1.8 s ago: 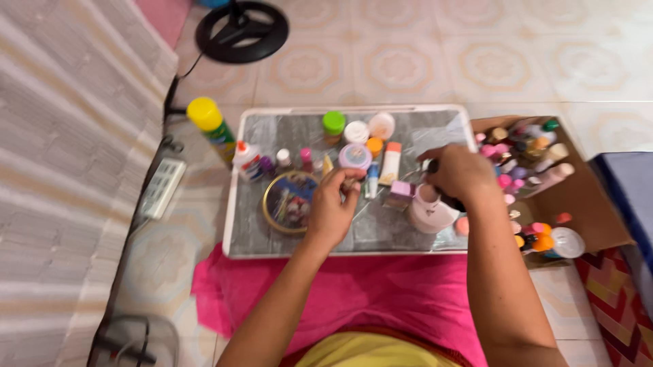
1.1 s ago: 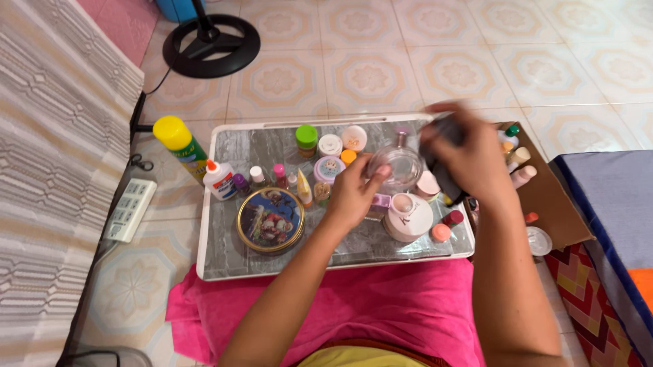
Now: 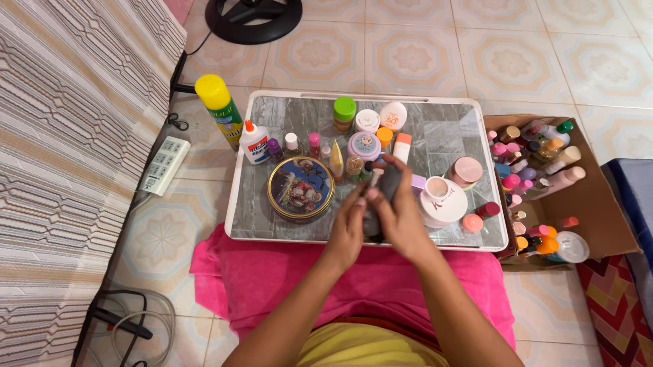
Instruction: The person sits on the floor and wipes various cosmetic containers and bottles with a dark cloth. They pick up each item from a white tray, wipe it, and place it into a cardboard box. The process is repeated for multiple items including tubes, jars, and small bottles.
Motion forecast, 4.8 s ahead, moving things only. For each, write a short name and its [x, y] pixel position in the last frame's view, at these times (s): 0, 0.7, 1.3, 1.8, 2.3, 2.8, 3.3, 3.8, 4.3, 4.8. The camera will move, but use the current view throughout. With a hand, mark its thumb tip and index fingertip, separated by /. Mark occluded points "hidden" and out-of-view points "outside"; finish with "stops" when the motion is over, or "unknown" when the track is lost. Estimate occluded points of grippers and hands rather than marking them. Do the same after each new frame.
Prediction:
dark grey cloth: [383, 194] [403, 194] [366, 208] [388, 192] [382, 216] [419, 199] [373, 206] [381, 188] [416, 214] [389, 225]
round clear glass perfume bottle: [369, 206] [384, 209] [356, 202] [369, 208] [367, 201] [371, 207] [362, 207] [374, 228] [371, 214] [367, 213]
silver perfume cap: [375, 176] [378, 179] [361, 174] [370, 177] [355, 168] [358, 171] [363, 172] [366, 178] [369, 183] [372, 192]
left hand: [359, 200]/[368, 183] [383, 222]/[381, 194] [344, 191]/[360, 184] [358, 187]/[371, 182] [346, 179]/[370, 177] [348, 183]/[371, 177] [346, 182]/[370, 175] [365, 194]/[380, 193] [371, 192]/[367, 181] [372, 203]/[377, 180]
right hand: [376, 192]/[389, 164] [432, 169]/[414, 150] [370, 213]/[378, 192] [387, 199]/[396, 175] [372, 226]/[402, 193] [416, 208]/[419, 182] [386, 206]/[385, 174] [378, 187]/[385, 170] [407, 214]/[402, 185] [373, 216]/[384, 195]

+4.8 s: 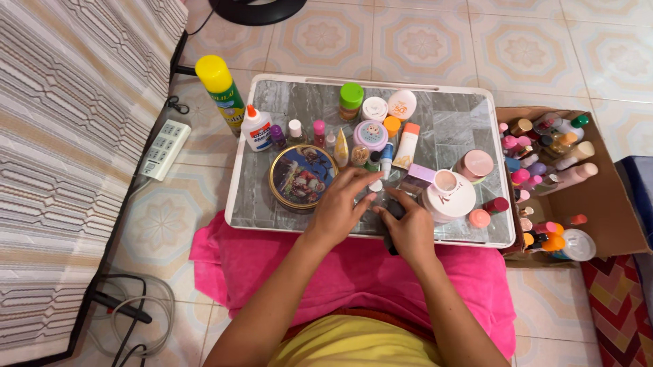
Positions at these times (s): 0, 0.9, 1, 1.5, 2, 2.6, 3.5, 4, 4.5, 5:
dark grey cloth: [392, 219] [388, 213] [388, 213] [388, 214] [388, 213] [475, 239] [614, 278] [612, 230] [578, 225] [620, 229]
round clear glass perfume bottle: [369, 207] [365, 200] [364, 200] [368, 204] [367, 203] [434, 209] [602, 246] [565, 181] [554, 177] [554, 177]
silver perfume cap: [375, 186] [337, 173] [338, 174] [369, 182] [370, 184] [455, 200] [624, 253] [568, 174] [560, 171] [560, 171]
left hand: [374, 197]/[381, 173] [330, 183]/[338, 171] [330, 183]/[338, 173] [371, 193]/[373, 170] [374, 194]/[370, 171] [433, 223]/[432, 189] [558, 221]/[570, 214] [562, 191]/[569, 188] [530, 197]/[528, 202] [551, 198]/[550, 202]
right hand: [375, 209]/[387, 188] [370, 206]/[384, 186] [370, 207]/[384, 185] [371, 207]/[383, 185] [374, 208]/[383, 185] [449, 233]/[467, 204] [604, 258]/[626, 251] [567, 202]/[573, 189] [545, 205]/[542, 207] [580, 197]/[572, 194]

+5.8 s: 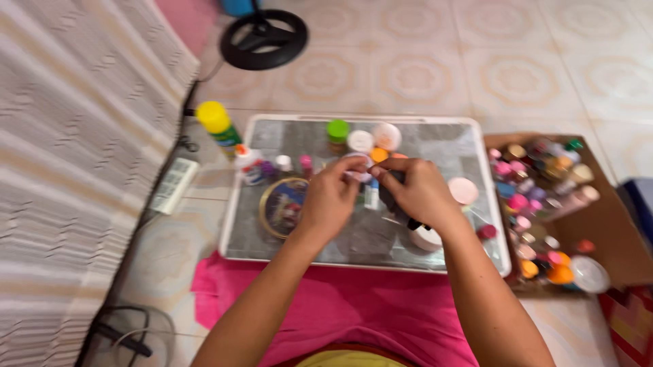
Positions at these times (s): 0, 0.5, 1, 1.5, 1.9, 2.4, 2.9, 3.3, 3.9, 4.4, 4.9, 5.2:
dark grey cloth: [410, 216] [346, 213] [326, 224] [371, 206] [361, 211] [354, 241] [361, 247] [353, 254] [349, 240] [378, 219] [375, 273] [380, 288]
white and yellow tube: [331, 183] [331, 184] [349, 193] [364, 240] [359, 245] [336, 230] [346, 235] [356, 227] [349, 240] [363, 255] [368, 242] [367, 256]
orange tube cap: hidden hidden hidden hidden [364, 274] [353, 248] [348, 252] [367, 229] [363, 205] [369, 218] [379, 219] [376, 230]
left hand: [357, 176]/[362, 160] [299, 188]/[299, 171] [342, 220]/[351, 204] [355, 243]/[358, 235] [344, 241]/[364, 237] [332, 225]/[355, 226] [338, 230]/[358, 235] [347, 228]/[369, 233] [338, 225]/[351, 219] [347, 234]/[360, 241] [342, 233]/[357, 213] [365, 236]/[379, 225]
right hand: [376, 172]/[377, 166] [325, 186]/[335, 180] [330, 223]/[330, 193] [360, 208]/[364, 195] [358, 226]/[365, 192] [357, 258]/[339, 229] [362, 253]/[353, 228] [355, 254]/[365, 223] [345, 236]/[362, 198] [370, 216]/[372, 208] [356, 257]/[358, 236] [355, 267]/[355, 256]

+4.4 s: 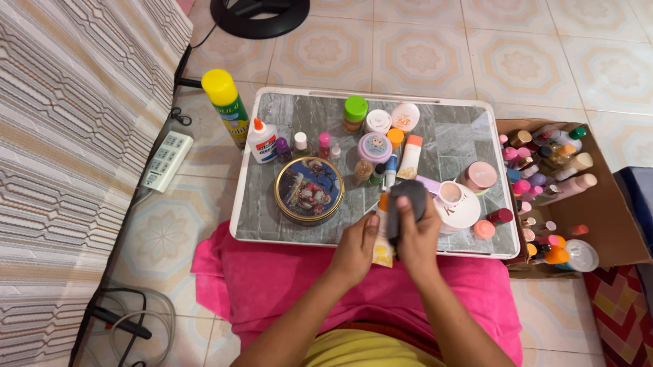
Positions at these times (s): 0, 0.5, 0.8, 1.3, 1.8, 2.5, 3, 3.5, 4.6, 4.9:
dark grey cloth: [405, 204] [399, 258] [401, 273] [393, 253] [388, 258] [386, 252] [389, 259] [391, 258] [456, 259] [566, 284]
white and yellow tube: [384, 240] [391, 227] [388, 240] [394, 217] [386, 224] [386, 215] [380, 221] [385, 219] [441, 211] [568, 240]
orange tube cap: [385, 202] [396, 203] [396, 215] [398, 199] [391, 208] [364, 184] [379, 200] [392, 199] [422, 174] [538, 213]
left hand: [375, 218]/[384, 225] [376, 216]/[388, 197] [400, 221]/[410, 210] [382, 207]/[380, 193] [386, 226]/[409, 187] [356, 183]/[367, 179] [385, 212]/[382, 188] [382, 201]/[371, 168] [427, 184]/[436, 176] [549, 243]/[539, 200]
right hand: [398, 200]/[398, 192] [379, 242]/[381, 220] [376, 251]/[375, 240] [375, 220]/[388, 215] [371, 225]/[385, 211] [367, 219]/[375, 216] [367, 229]/[380, 218] [369, 227]/[383, 222] [445, 239]/[446, 218] [593, 251]/[588, 244]

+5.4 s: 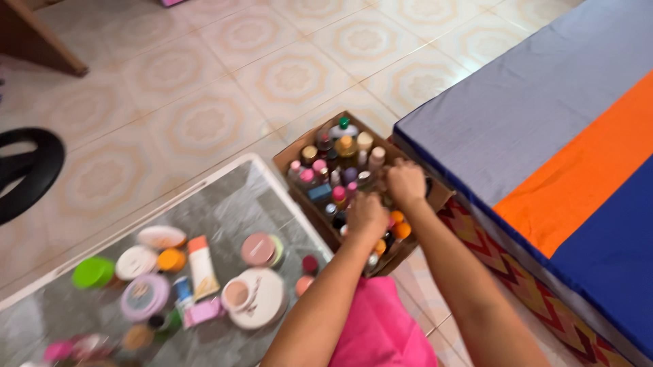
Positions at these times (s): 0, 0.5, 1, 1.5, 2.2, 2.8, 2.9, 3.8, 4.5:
dark grey cloth: [424, 186] [415, 179] [375, 161] [227, 241] [218, 223] outside outside outside outside
white and peach tube: [203, 272] [203, 272] [203, 272] [203, 272] [193, 233] outside outside outside outside
coral tube cap: [197, 245] [197, 245] [197, 245] [197, 245] [187, 203] outside outside outside outside
left hand: [385, 210]/[377, 202] [377, 197]/[371, 193] [367, 171]/[366, 153] [164, 255]/[157, 248] [166, 285]/[188, 269] outside outside outside/[153, 351] outside/[138, 363]
right hand: [385, 173]/[388, 173] [385, 175]/[386, 173] [368, 145]/[375, 147] [194, 248]/[212, 223] [191, 215]/[202, 196] outside outside outside outside

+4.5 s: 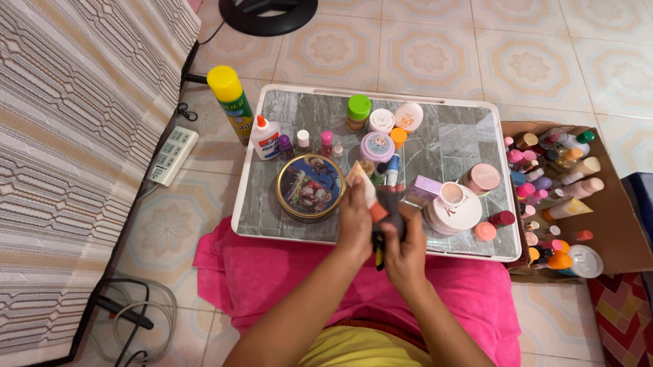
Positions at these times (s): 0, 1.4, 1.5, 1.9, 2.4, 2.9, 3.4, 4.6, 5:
dark grey cloth: [389, 217] [387, 231] [391, 251] [405, 229] [373, 217] [384, 263] [392, 246] [395, 256] [397, 255]
white and peach tube: [362, 186] [361, 209] [369, 224] [347, 224] [361, 213] [374, 229] [395, 207] [394, 216] [388, 215]
coral tube cap: [377, 212] hidden hidden [337, 188] [358, 192] [380, 197] [398, 187] [362, 164] [372, 178]
left hand: [357, 180]/[377, 180] [374, 202]/[363, 198] [377, 214]/[365, 208] [347, 174]/[339, 156] [356, 171]/[338, 147] [392, 201]/[398, 185] [392, 194]/[398, 168] [359, 163]/[367, 157] [369, 176]/[377, 165]
right hand: [385, 220]/[395, 207] [390, 214]/[390, 194] [381, 224]/[383, 208] [406, 213]/[406, 200] [371, 233]/[370, 200] [370, 235]/[366, 219] [384, 214]/[387, 199] [384, 221]/[382, 211] [379, 226]/[378, 213]

